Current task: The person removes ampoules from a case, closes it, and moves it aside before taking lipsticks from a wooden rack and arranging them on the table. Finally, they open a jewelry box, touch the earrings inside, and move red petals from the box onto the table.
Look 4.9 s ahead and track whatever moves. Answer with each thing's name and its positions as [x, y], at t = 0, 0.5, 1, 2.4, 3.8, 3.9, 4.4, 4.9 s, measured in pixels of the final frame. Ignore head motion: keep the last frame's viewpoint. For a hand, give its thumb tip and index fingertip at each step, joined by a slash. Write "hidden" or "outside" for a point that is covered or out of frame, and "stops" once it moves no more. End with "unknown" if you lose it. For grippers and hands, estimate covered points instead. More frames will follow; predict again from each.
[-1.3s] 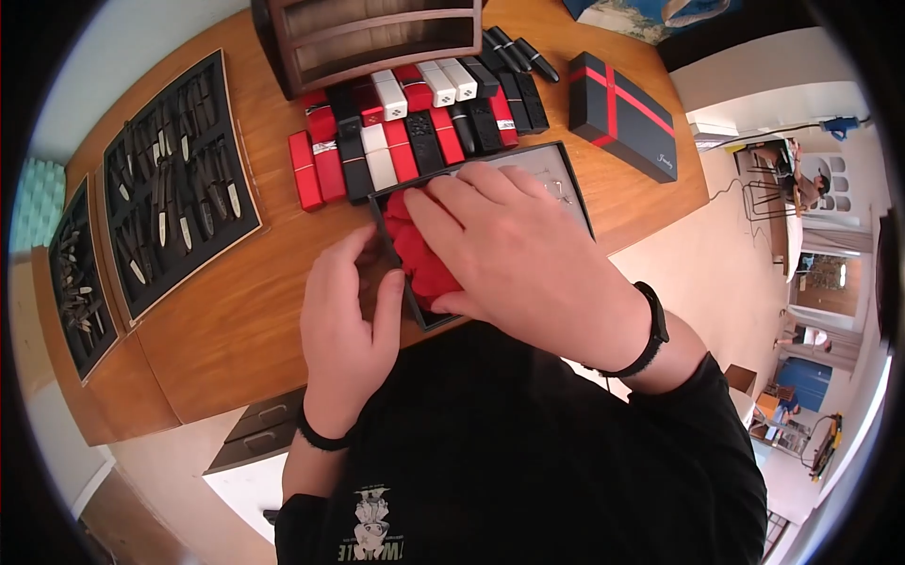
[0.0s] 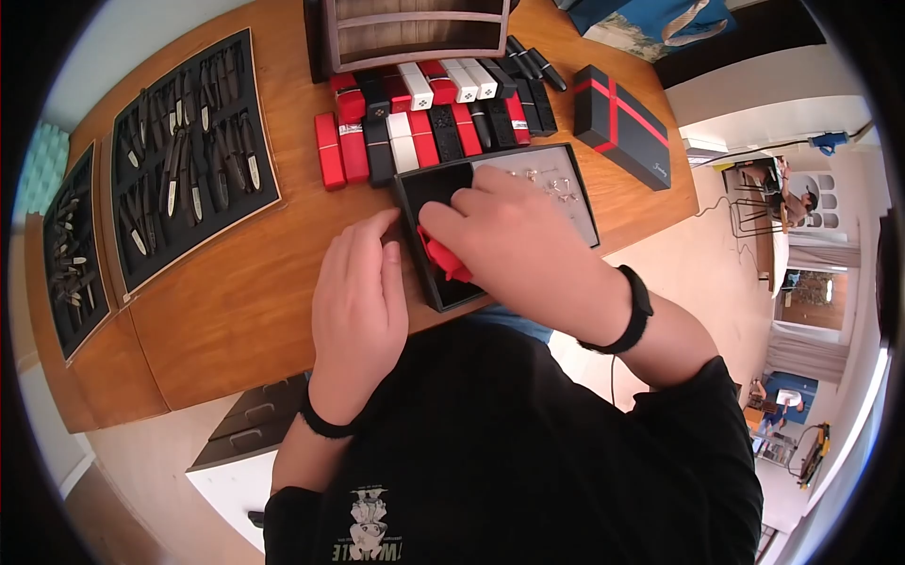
bunch of red petals: [445, 254] [502, 191] [553, 62] [578, 77] stops
single red petal: hidden [398, 211] [392, 210] [386, 238] hidden hidden hidden hidden
single red petal: hidden [472, 251] [472, 251] [451, 202] hidden hidden hidden hidden
left hand: [393, 245]/[392, 215] [395, 244]/[397, 216] [401, 235]/[393, 207] [384, 243]/[386, 237] [467, 305]/[454, 291] [467, 303]/[450, 292] [457, 285]/[441, 277] [455, 288]/[440, 259]
right hand: [464, 242]/[454, 229] [511, 197]/[499, 156] [555, 67]/[556, 35] [483, 207]/[478, 192] [585, 195]/[584, 187] [607, 134]/[614, 126] [583, 91]/[577, 70] [599, 171]/[601, 137]

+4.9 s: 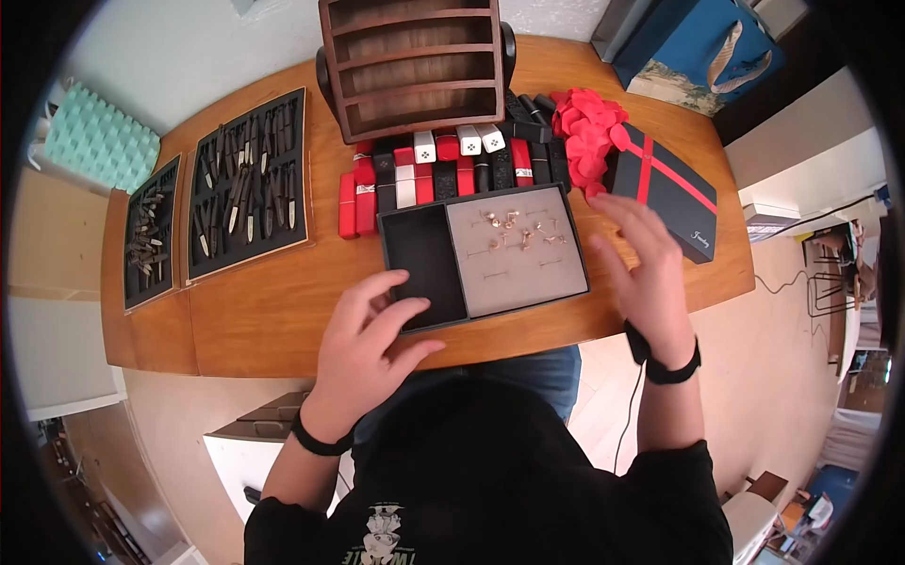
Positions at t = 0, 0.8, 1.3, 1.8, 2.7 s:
open black jewelry box with earrings: [482, 257] [483, 257] [477, 234] [468, 218] [476, 229]
wooden lipstick rack: [414, 54] [414, 54] [416, 43] [408, 30] [414, 38]
left hand: [430, 339]/[414, 310] [326, 143]/[349, 47] [352, 132]/[350, 45] [335, 145]/[323, 47] [231, 285]/[217, 249]
right hand: [600, 239]/[601, 202] [551, 309]/[571, 252] [541, 291]/[558, 246] [547, 281]/[566, 224] [681, 258]/[689, 223]

